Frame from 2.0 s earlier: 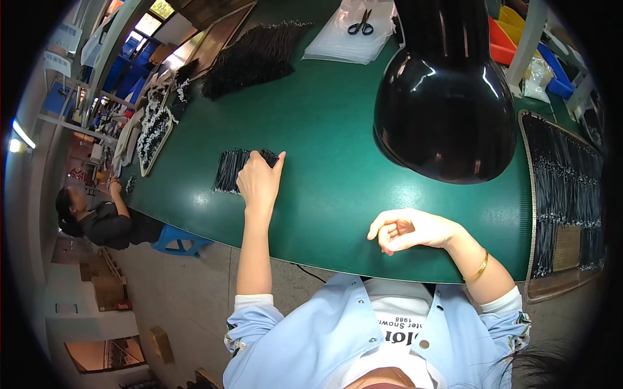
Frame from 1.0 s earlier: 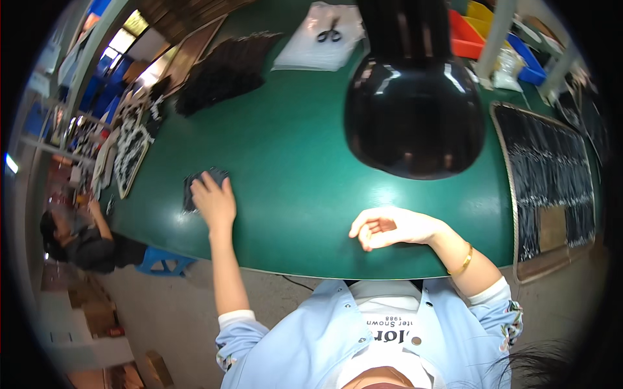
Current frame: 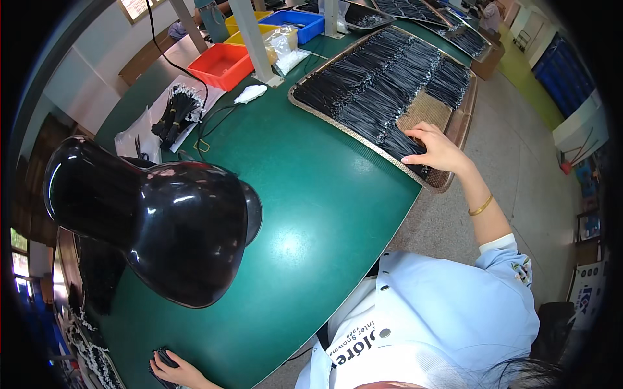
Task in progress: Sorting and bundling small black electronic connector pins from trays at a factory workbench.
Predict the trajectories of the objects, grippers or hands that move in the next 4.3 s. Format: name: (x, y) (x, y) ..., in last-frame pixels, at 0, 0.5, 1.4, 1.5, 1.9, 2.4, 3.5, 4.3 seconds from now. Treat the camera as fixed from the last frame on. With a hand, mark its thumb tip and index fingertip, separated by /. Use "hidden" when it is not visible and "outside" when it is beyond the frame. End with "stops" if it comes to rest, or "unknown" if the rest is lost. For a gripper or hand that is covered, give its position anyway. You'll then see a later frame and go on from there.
bundle of black wires: (404, 148) (404, 135) (387, 155) (330, 190) (257, 286) hidden hidden hidden
left hand: (164, 352)/(153, 354) (165, 353)/(156, 353) (175, 341)/(164, 337) (196, 321)/(182, 312) (283, 282)/(240, 259) (296, 266)/(269, 236) (251, 281)/(261, 266) (264, 281)/(276, 266)
right hand: (405, 162)/(408, 132) (413, 146)/(413, 125) (370, 160)/(364, 157) (317, 201)/(309, 199) (253, 299)/(233, 283) (263, 290)/(246, 279) (252, 257)/(249, 262) (246, 258)/(235, 258)

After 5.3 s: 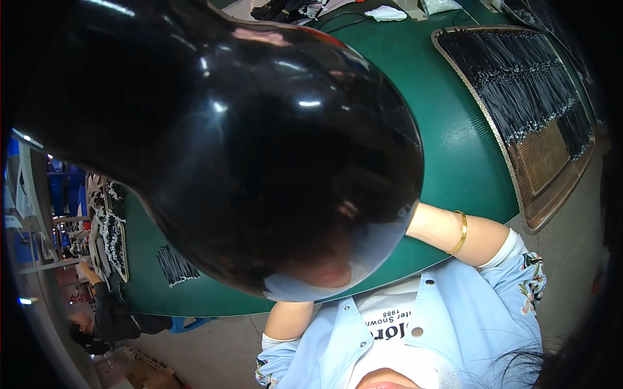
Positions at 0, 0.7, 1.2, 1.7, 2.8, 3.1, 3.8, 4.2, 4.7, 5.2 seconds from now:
bundle of black wires: hidden hidden hidden hidden (186, 252) (195, 241) hidden hidden hidden hidden
bundle of black wires: (572, 138) (572, 138) (572, 138) (572, 138) (572, 138) (572, 138) (572, 138) (572, 138) (572, 129) (583, 151)
left hand: (355, 216)/(319, 190) (318, 217)/(341, 210) (341, 216)/(351, 205) (333, 215)/(358, 231) (196, 251)/(191, 267) (203, 242)/(188, 259) (260, 210)/(247, 199) (250, 202)/(242, 193) (249, 198)/(245, 193) (251, 196)/(246, 191)
right hand: (337, 170)/(319, 177) (332, 190)/(319, 203) (330, 201)/(326, 191) (329, 203)/(325, 204) (335, 201)/(313, 207) (333, 205)/(313, 210) (505, 141)/(506, 115) (557, 136)/(567, 124) (558, 136)/(563, 134) (562, 134)/(560, 135)

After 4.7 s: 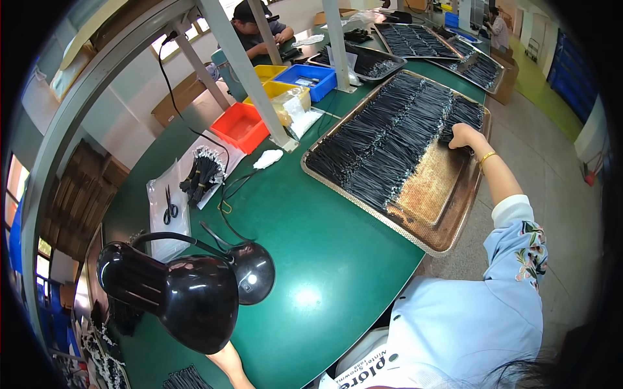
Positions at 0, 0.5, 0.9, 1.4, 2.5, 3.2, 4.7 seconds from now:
bundle of black wires: (450, 135) (461, 147) (386, 217) hidden hidden hidden hidden
left hand: (220, 331)/(216, 328) (221, 330)/(216, 328) (235, 329)/(228, 324) (297, 327)/(266, 302) (258, 328)/(269, 317) (260, 330)/(277, 317) (272, 328)/(278, 318)
right hand: (452, 147)/(458, 140) (450, 145)/(451, 147) (367, 188)/(362, 189) (257, 346)/(242, 331) (250, 306)/(238, 305) (254, 319)/(248, 315) (253, 321)/(253, 319)

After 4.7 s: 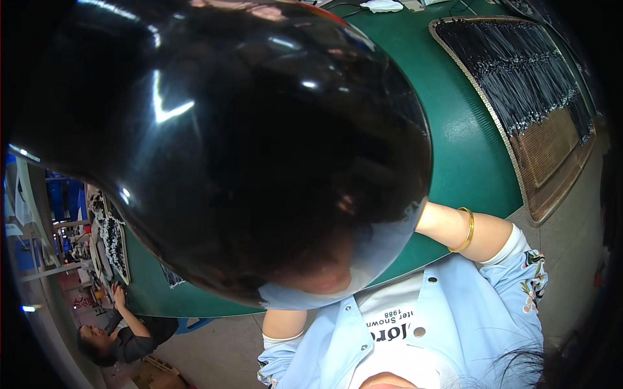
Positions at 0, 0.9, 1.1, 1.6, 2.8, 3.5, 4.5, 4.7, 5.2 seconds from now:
bundle of black wires: hidden hidden hidden hidden hidden hidden hidden (564, 98) (538, 91)
left hand: (336, 215)/(345, 201) (332, 219)/(358, 215) (346, 241)/(363, 227) (275, 201)/(289, 170) (188, 226)/(177, 247) (194, 204)/(176, 223) (235, 205)/(212, 195) (249, 208)/(236, 198) (244, 210)/(235, 200)
right hand: (323, 201)/(317, 194) (334, 196)/(314, 207) (329, 211)/(311, 215) (322, 206)/(329, 190) (336, 264)/(323, 263) (333, 265)/(322, 263) (369, 260)/(351, 246) (478, 135)/(467, 110) (524, 87)/(533, 84)

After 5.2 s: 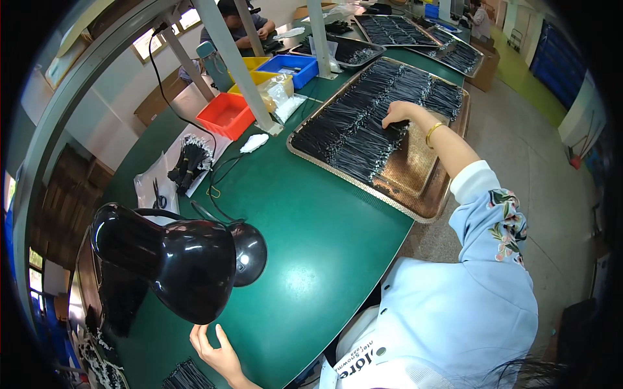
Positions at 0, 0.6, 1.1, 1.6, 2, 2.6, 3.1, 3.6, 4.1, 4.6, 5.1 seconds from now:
bundle of black wires: (392, 121) (395, 118) (414, 109) (378, 162) (362, 212) (321, 257) (290, 297) (259, 286) (263, 241) (275, 302) (273, 296)
left hand: (216, 329)/(207, 323) (223, 326)/(215, 321) (227, 324)/(220, 319) (286, 315)/(276, 304) (409, 278)/(387, 246) (397, 273)/(363, 232) (380, 264)/(361, 234) (322, 259)/(323, 239) (346, 325)/(331, 291) (283, 292)/(260, 275) (275, 291)/(267, 274)
right hand: (384, 127)/(393, 116) (387, 122)/(392, 114) (404, 90)/(402, 89) (355, 109)/(360, 119) (309, 151)/(316, 160) (287, 304)/(274, 282) (276, 307)/(268, 297) (269, 281)/(255, 278) (248, 269)/(248, 258) (267, 318)/(257, 309) (270, 320)/(259, 312)

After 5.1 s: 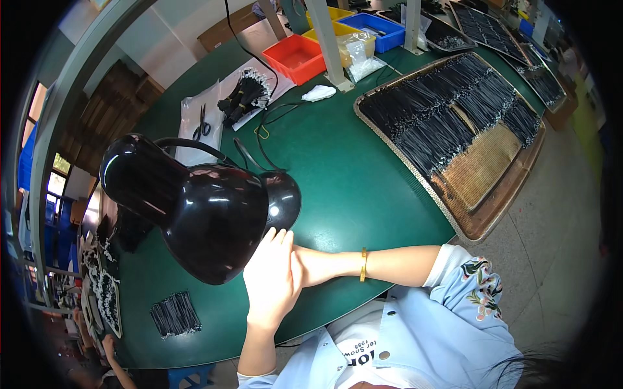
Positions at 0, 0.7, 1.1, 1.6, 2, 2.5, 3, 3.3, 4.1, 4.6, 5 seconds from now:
bundle of black wires: (293, 266) (299, 260) (303, 250) hidden hidden hidden hidden hidden hidden hidden hidden
left hand: (295, 255)/(293, 235) (283, 260)/(291, 247) (313, 271)/(313, 263) (274, 260)/(290, 249) (283, 262)/(291, 252) (275, 261)/(290, 252) (294, 263)/(310, 256) (316, 266)/(297, 242) (285, 262)/(295, 252) (286, 268)/(310, 258) (285, 271)/(315, 265)
right hand: (279, 279)/(271, 269) (280, 243)/(278, 259) (278, 244)/(272, 249) (282, 238)/(271, 228) (285, 240)/(269, 221) (281, 244)/(275, 227) (285, 258)/(274, 266) (284, 246)/(279, 252) (279, 246)/(273, 233) (282, 254)/(276, 254) (284, 254)/(277, 255)

